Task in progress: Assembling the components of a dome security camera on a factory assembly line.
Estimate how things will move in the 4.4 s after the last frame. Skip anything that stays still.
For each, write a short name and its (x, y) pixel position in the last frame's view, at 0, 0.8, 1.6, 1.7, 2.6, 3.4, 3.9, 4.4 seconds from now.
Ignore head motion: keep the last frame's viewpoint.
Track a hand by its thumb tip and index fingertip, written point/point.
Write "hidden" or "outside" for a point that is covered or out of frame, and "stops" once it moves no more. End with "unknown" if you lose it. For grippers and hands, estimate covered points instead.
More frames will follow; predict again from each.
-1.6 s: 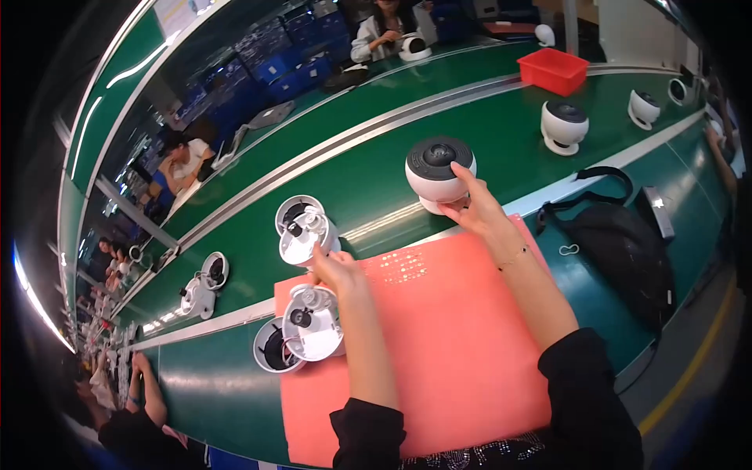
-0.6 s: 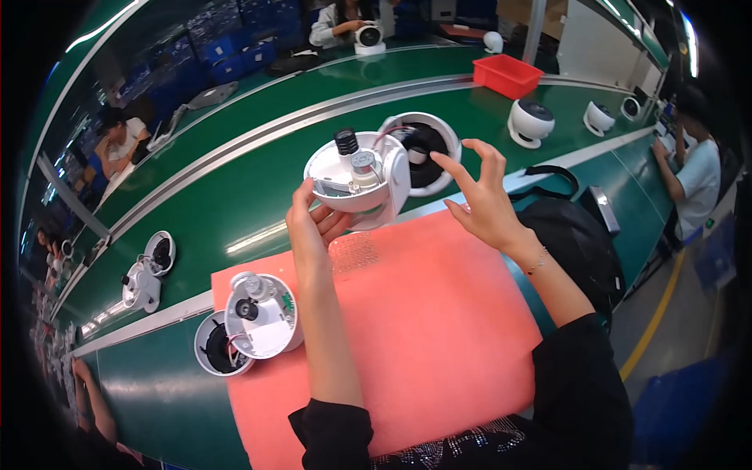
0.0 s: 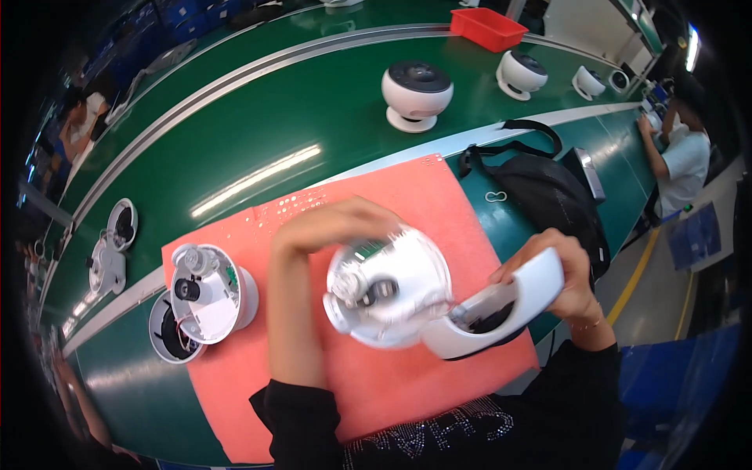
white dome camera with black face: (402, 294) (409, 338) (407, 330) (406, 331) (413, 321) (113, 99) (224, 102) (236, 118)
left hand: (394, 233)/(403, 237) (416, 394)/(375, 357) (413, 365)/(353, 375) (414, 364)/(355, 375) (417, 351)/(397, 320) unknown
right hand: (520, 310)/(515, 265) (461, 337)/(444, 294) (444, 311)/(449, 272) (458, 356)/(434, 307) (444, 301)/(416, 271) (229, 270)/(266, 59) (250, 219)/(287, 61) (264, 192)/(281, 85)

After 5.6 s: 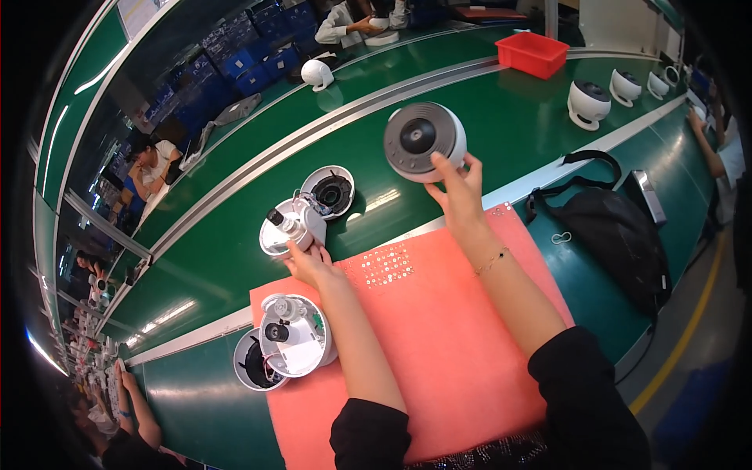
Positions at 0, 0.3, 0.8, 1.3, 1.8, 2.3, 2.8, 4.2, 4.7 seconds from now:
white dome camera with black face: (424, 142) (448, 149) (574, 114) stops
white dome camera with black face: (297, 223) (312, 203) (338, 193) (406, 248) (484, 378) (489, 382) (488, 380) (486, 377) (430, 355)
left hand: (286, 241)/(285, 257) (297, 222)/(298, 222) (293, 207)/(312, 210) (364, 210)/(386, 203) (518, 302)/(514, 304) (452, 420)/(464, 393) (473, 424)/(447, 377) (474, 392)/(460, 369) (437, 389)/(393, 306)
right hand: (435, 156)/(454, 152) (457, 148)/(451, 163) (497, 209)/(467, 165) (540, 301)/(543, 287) (553, 358)/(528, 324) (538, 398)/(534, 362) (524, 400)/(533, 368) (507, 362)/(495, 319) (449, 371)/(445, 288)

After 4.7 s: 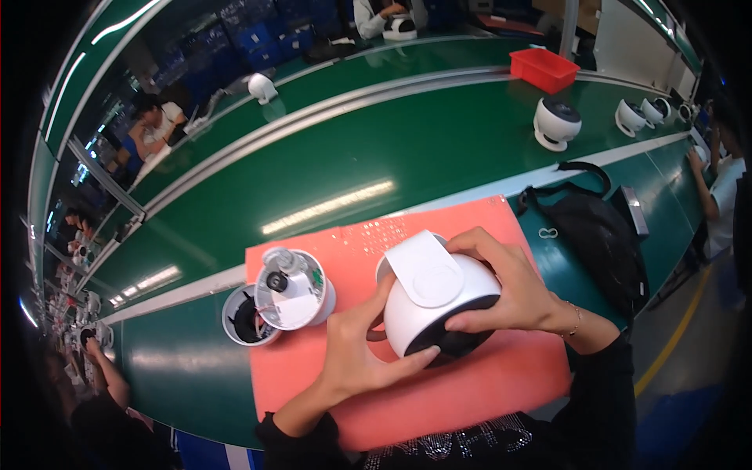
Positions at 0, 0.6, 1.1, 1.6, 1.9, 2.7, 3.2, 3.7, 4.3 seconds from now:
white dome camera with black face: (437, 300) (259, 196) (352, 162) (384, 164) (372, 184) stops
white dome camera with black face: (288, 293) (288, 293) (288, 293) (288, 293) (288, 293) (317, 315) (355, 373) stops
left hand: (431, 350)/(396, 265) (242, 263)/(260, 187) (325, 271)/(325, 233) (227, 379)/(217, 356) (223, 391)/(215, 378) (304, 332)/(287, 303) (339, 398)/(315, 355) (344, 408)/(315, 363) (337, 398)/(307, 400)
right hand: (447, 328)/(448, 250) (306, 278)/(336, 140) (385, 149)/(367, 162) (374, 177)/(407, 133) (233, 362)/(201, 341) (386, 403)/(362, 384) (434, 391)/(411, 357) (389, 368)/(393, 348) (376, 337)/(406, 332)

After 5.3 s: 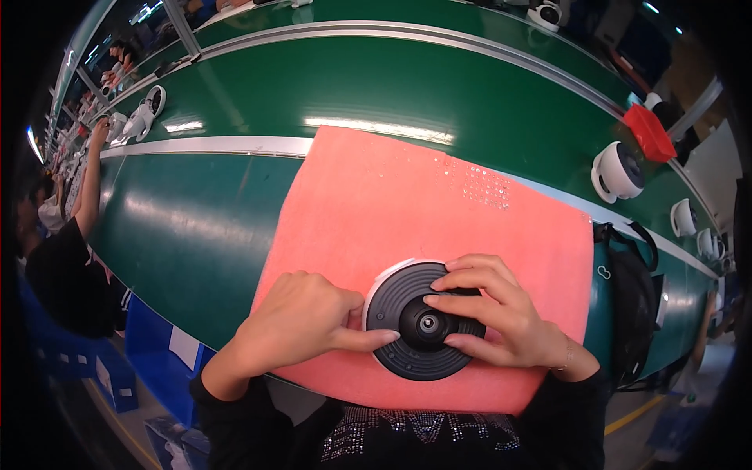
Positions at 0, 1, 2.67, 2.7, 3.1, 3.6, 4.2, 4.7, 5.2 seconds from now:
white dome camera with black face: (423, 320) (415, 205) (632, 168) stops
left hand: (389, 342)/(341, 330) (384, 280)/(353, 143) (403, 141)/(438, 134) (399, 143)/(437, 139) (424, 153)/(446, 159) (406, 154)/(453, 158) (522, 216)/(502, 157) (511, 217)/(502, 172) (447, 135)/(512, 145)
right hand: (450, 339)/(435, 299) (432, 266)/(459, 113) (391, 159)/(429, 117) (386, 164)/(419, 123) (400, 172)/(416, 140) (391, 185)/(399, 149) (591, 125)/(554, 79) (596, 138)/(556, 81) (476, 168)/(455, 132)

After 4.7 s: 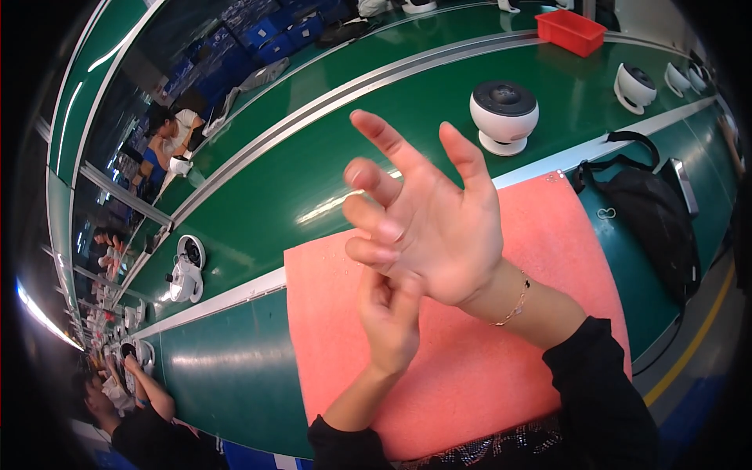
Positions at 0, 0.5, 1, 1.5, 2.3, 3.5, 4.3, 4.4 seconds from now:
left hand: (411, 278)/(392, 230) (291, 259)/(391, 194) (368, 243)/(378, 210) (342, 256)/(363, 234) (346, 278)/(368, 245) (358, 276)/(403, 254) (368, 272)/(397, 255) (347, 272)/(370, 255)
right hand: (449, 125)/(350, 118) (353, 254)/(317, 235) (348, 263)/(332, 247) (349, 268)/(337, 273) (359, 313)/(347, 301) (349, 279)/(345, 254) (350, 271)/(355, 254) (352, 267)/(355, 249)

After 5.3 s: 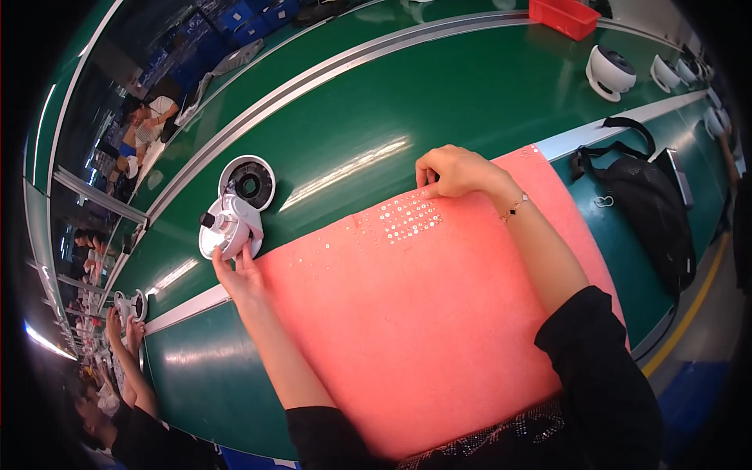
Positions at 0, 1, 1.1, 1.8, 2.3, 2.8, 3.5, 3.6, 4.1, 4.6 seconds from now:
white dome camera with black face: (234, 221) (261, 202) (257, 220) (157, 317) (268, 390) (269, 385) (283, 380) (287, 376) (321, 348) (322, 347)
left hand: (215, 245)/(221, 241) (198, 219)/(232, 212) (201, 227)/(235, 224) (194, 244)/(225, 225) (342, 262)/(353, 258) (401, 407)/(349, 366) (405, 419)/(361, 382) (405, 419)/(360, 383) (405, 416)/(383, 389) (404, 418)/(379, 391)
right hand: (429, 200)/(427, 187) (433, 183)/(425, 171) (386, 183)/(378, 161) (402, 288)/(392, 291) (424, 346)/(398, 302) (458, 370)/(451, 330) (470, 403)/(436, 327) (468, 394)/(441, 323) (462, 387)/(455, 352) (457, 392)/(448, 354)

